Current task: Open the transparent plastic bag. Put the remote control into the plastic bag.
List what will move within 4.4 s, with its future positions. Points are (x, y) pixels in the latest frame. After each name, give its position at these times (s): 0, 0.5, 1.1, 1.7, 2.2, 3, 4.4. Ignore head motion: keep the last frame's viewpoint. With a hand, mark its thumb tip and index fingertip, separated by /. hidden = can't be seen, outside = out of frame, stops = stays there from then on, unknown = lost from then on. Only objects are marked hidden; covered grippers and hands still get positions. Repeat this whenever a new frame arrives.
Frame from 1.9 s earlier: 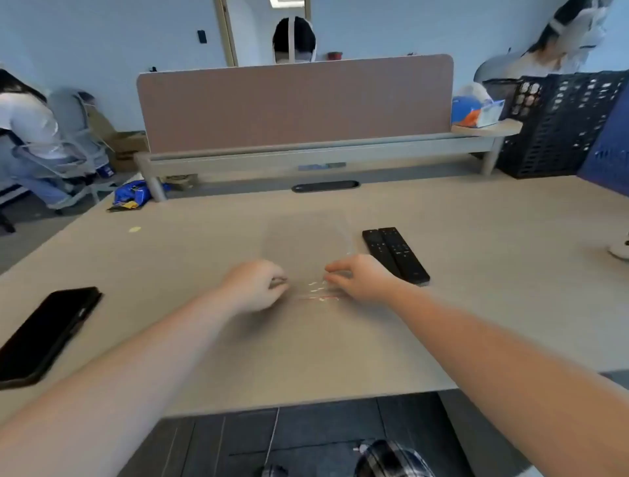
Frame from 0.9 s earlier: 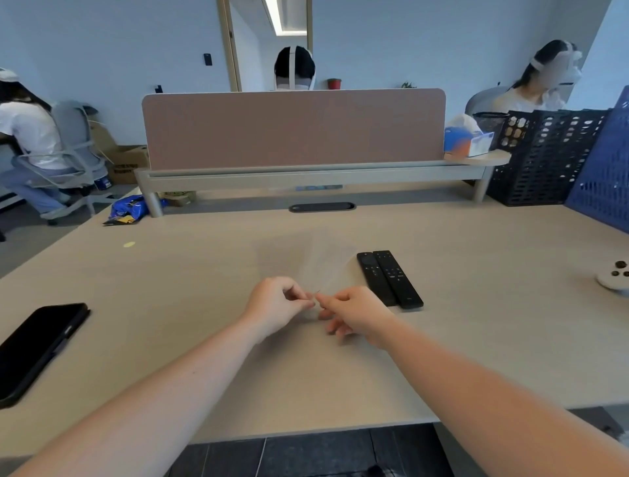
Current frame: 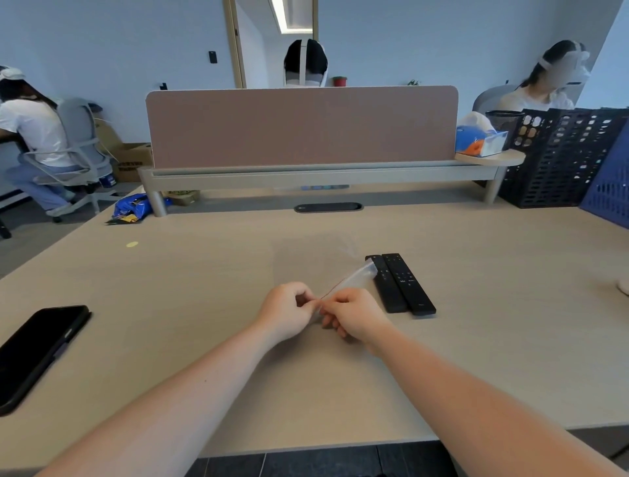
transparent plastic zip bag: (316, 270) (313, 267) (314, 268) (300, 275) (309, 271) (316, 276) (319, 271)
shorter black remote control: (387, 284) (387, 284) (387, 284) (387, 284) (387, 284) (379, 276) (298, 280)
left hand: (319, 303)/(315, 311) (319, 299)/(319, 310) (328, 298)/(330, 302) (263, 256)/(270, 260) (295, 280)/(294, 263) (298, 281)/(299, 284) (304, 291)/(308, 293)
right hand: (328, 306)/(322, 316) (332, 311)/(325, 315) (329, 296)/(327, 310) (335, 305)/(335, 310) (333, 304)/(338, 322) (393, 295)/(391, 296) (305, 306)/(306, 304)

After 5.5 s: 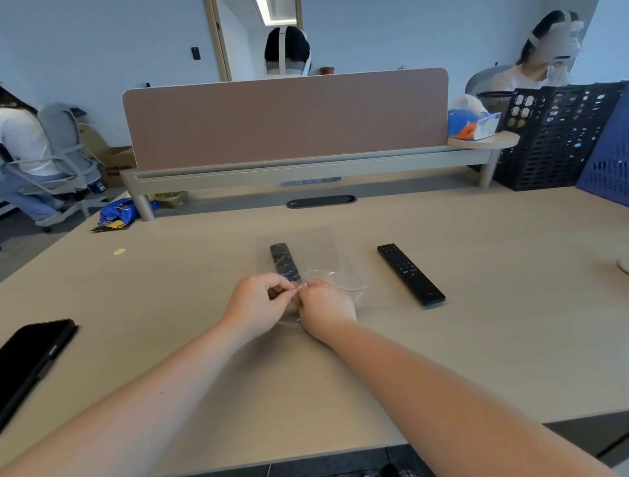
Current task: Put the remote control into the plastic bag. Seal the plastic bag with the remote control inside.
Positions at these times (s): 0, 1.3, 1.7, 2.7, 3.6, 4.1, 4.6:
transparent plastic zip bag: (313, 266) (321, 273) (321, 265) (305, 262) (307, 278) (308, 274) (302, 268)
longer black remote control: (411, 274) (357, 293) (334, 292) (298, 264) (304, 263) stops
left hand: (294, 291)/(297, 296) (300, 283)/(308, 281) (309, 273)/(311, 278) (298, 284)/(301, 290) (284, 330)/(279, 308) (257, 312)/(261, 313) (266, 315)/(269, 315)
right hand: (305, 294)/(298, 291) (384, 299)/(375, 292) (342, 305)/(349, 308) (323, 298)/(311, 288) (371, 292)/(348, 269) (372, 280)/(377, 284) (322, 341)/(313, 299)

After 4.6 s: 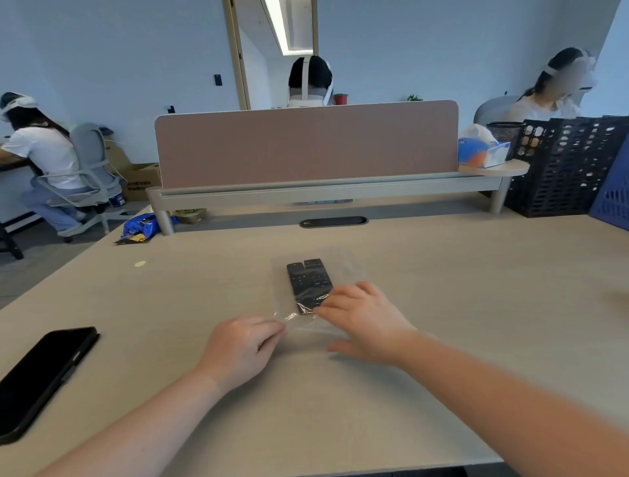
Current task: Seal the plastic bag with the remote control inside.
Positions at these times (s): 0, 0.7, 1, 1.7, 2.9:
transparent plastic zip bag: (316, 286) (323, 291) (324, 291) (322, 306) (317, 294)
left hand: (280, 331)/(283, 331) (283, 325)/(285, 331) (278, 335)/(282, 340) (274, 342)/(273, 352) (293, 303)/(289, 300)
right hand: (334, 360)/(326, 318) (319, 339)/(311, 343) (321, 333)/(315, 344) (414, 341)/(412, 347) (338, 301)/(336, 303)

